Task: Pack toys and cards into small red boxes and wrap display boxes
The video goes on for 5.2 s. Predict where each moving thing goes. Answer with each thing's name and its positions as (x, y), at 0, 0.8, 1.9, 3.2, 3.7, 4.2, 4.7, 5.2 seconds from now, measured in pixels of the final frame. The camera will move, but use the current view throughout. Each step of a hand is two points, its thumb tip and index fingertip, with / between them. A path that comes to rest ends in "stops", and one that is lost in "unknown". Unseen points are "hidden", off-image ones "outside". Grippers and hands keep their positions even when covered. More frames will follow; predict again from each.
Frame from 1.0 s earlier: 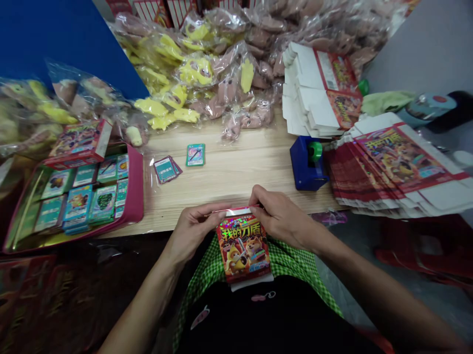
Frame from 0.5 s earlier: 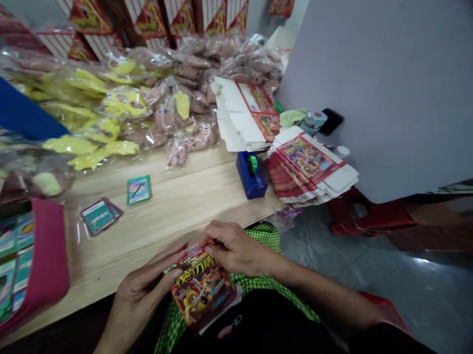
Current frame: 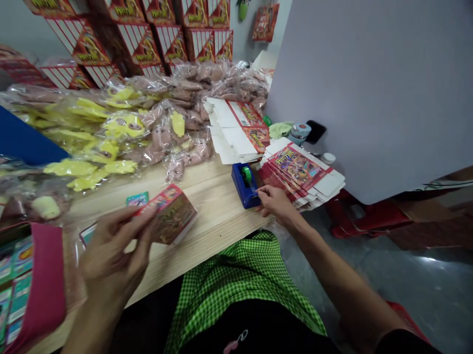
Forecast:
small red printed box: (192, 267) (175, 216) (173, 204) (157, 246) (157, 246) (166, 232) (175, 226) (200, 219)
pink toy in clear bag: (177, 166) (177, 166) (177, 166) (181, 186) (192, 193) (207, 204) (196, 202) hidden
small pink toy in clear bag: (198, 154) (198, 154) (198, 154) (203, 168) stops
right hand: (259, 192)/(256, 193) (224, 219)/(224, 225) (168, 218)/(179, 183) (195, 180)/(193, 169) (196, 189)/(205, 185) (218, 198)/(227, 193) (205, 190)/(215, 188) (165, 171)/(162, 172)

